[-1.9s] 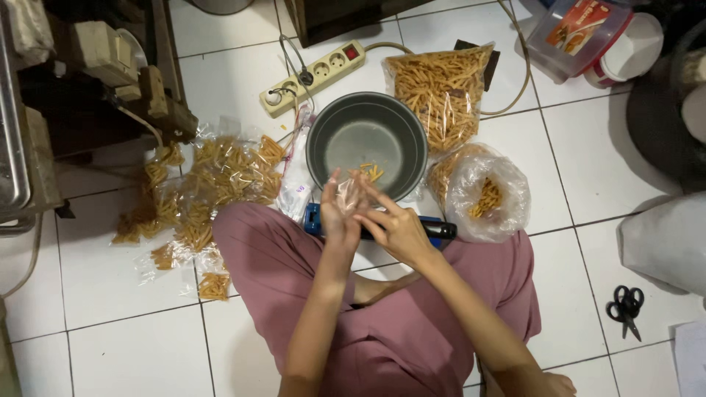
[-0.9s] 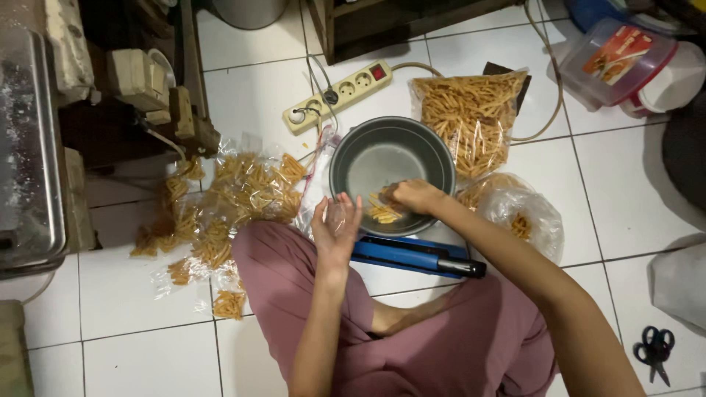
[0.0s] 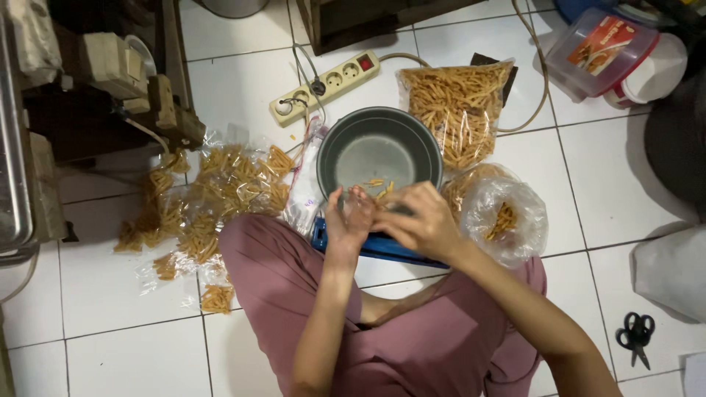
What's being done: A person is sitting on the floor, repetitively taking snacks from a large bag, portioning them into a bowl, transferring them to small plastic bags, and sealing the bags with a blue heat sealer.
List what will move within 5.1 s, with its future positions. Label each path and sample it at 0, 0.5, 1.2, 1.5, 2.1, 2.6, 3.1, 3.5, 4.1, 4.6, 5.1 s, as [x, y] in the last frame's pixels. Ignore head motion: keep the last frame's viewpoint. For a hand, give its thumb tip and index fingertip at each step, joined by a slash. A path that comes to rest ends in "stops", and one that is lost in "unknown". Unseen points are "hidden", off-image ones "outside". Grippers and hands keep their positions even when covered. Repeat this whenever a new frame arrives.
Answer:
small clear plastic bag: [353, 210] [344, 207] [352, 206] [364, 205] [368, 207] [369, 205] [360, 204] [348, 205] [351, 203] [364, 205] [355, 205]
bunch of orange snack sticks: [382, 194] [376, 204] [401, 177] [386, 199] [379, 198] [365, 208] [358, 208] [346, 205] [349, 204] [361, 207] [352, 205]
left hand: [342, 183]/[351, 187] [336, 184]/[343, 188] [344, 182]/[350, 186] [354, 183]/[361, 186] [357, 187]/[363, 191] [358, 185]/[365, 189] [348, 188]/[354, 193] [336, 187]/[343, 191] [343, 187]/[349, 191] [353, 184]/[360, 185] [342, 185]/[347, 189]
right hand: [378, 221]/[377, 217] [378, 208]/[365, 193] [404, 180]/[402, 162] [382, 204]/[386, 189] [382, 201]/[381, 193] [390, 208]/[389, 199] [394, 192]/[396, 190] [390, 196]/[371, 183] [387, 182]/[386, 176] [378, 213]/[379, 211] [394, 194]/[389, 188]

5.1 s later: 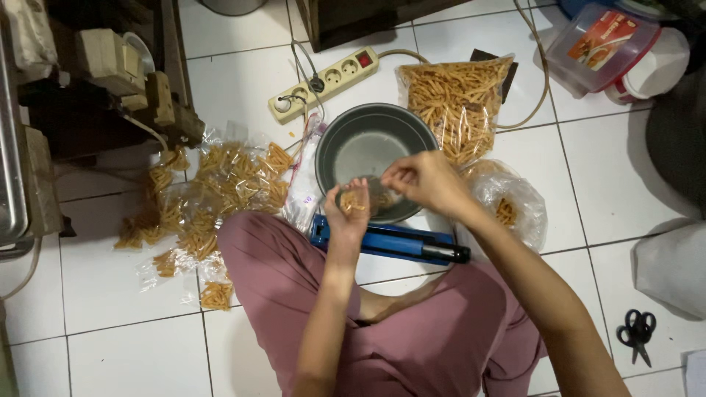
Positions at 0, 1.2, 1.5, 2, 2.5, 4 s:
left hand: [341, 183]/[346, 187] [339, 181]/[345, 186] [349, 182]/[355, 185] [354, 183]/[359, 186] [353, 183]/[360, 185] [349, 181]/[354, 186]
right hand: [391, 190]/[386, 184] [400, 178]/[397, 159] [387, 200]/[381, 184] [384, 209]/[372, 195] [387, 200]/[369, 186] [399, 192]/[398, 176]

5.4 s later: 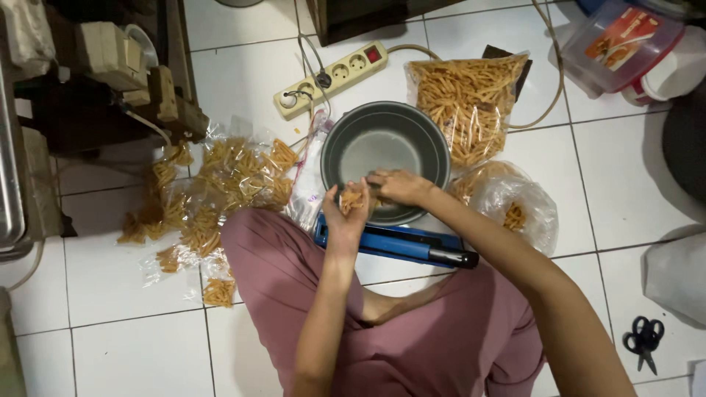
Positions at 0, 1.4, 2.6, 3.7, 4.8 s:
small clear plastic bag: [352, 197] [366, 200] [352, 196] [368, 201] [352, 195]
bunch of orange snack sticks: [351, 198] [365, 201] [352, 196] [367, 202] [352, 195]
left hand: [337, 182]/[345, 186] [352, 182]/[359, 188] [335, 181]/[344, 185] [356, 181]/[362, 188] [337, 181]/[344, 186]
right hand: [384, 200]/[374, 193] [401, 209]/[393, 198] [389, 195]/[388, 190] [398, 214]/[391, 209] [396, 197]/[396, 196]

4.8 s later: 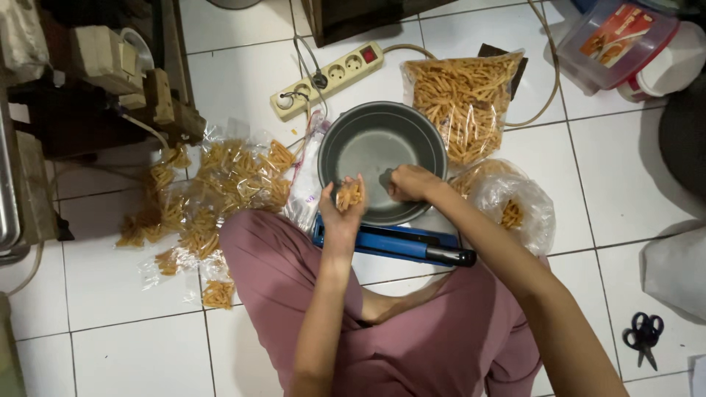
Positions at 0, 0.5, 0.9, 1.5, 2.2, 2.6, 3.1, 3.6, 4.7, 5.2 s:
small clear plastic bag: [350, 195] [348, 195] [349, 195] [362, 195] [375, 200] [381, 191] [384, 191] [385, 195] [388, 201] [394, 202]
bunch of orange snack sticks: [350, 195] [348, 195] [349, 195] [362, 195] [373, 203] [381, 191] [386, 191] [382, 195] [386, 201] [393, 205]
left hand: [334, 181]/[341, 186] [332, 180]/[341, 185] [334, 181]/[342, 184] [346, 180]/[353, 186] [357, 178]/[373, 183] [359, 176]/[382, 179] [400, 208]/[391, 175] [402, 209]/[396, 184] [405, 208]/[399, 187] [393, 191]/[390, 175]
right hand: [393, 197]/[393, 196] [366, 214]/[368, 206] [375, 207]/[377, 203] [401, 183]/[396, 165] [388, 228]/[398, 206] [397, 194]/[403, 196] [403, 190]/[403, 187] [401, 213]/[398, 208] [404, 194]/[410, 200] [400, 196]/[400, 158]

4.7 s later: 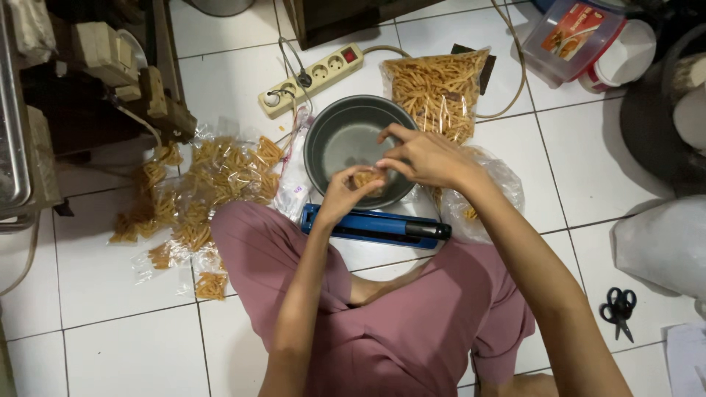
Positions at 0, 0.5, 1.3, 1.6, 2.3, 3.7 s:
small clear plastic bag: [367, 178] [373, 179] [372, 178] [372, 178] [366, 284] [379, 245]
bunch of orange snack sticks: [366, 178] [373, 182] [372, 179] [372, 180] [365, 284] [379, 248]
left hand: [385, 186]/[379, 168] [373, 170]/[370, 156] [368, 168]/[366, 165] [375, 170]/[366, 159] [370, 277]/[365, 273] [382, 238]/[381, 237]
right hand: [380, 166]/[387, 174] [378, 170]/[376, 136] [374, 169]/[377, 167] [374, 171]/[376, 165] [368, 272]/[371, 269] [423, 225]/[407, 209]

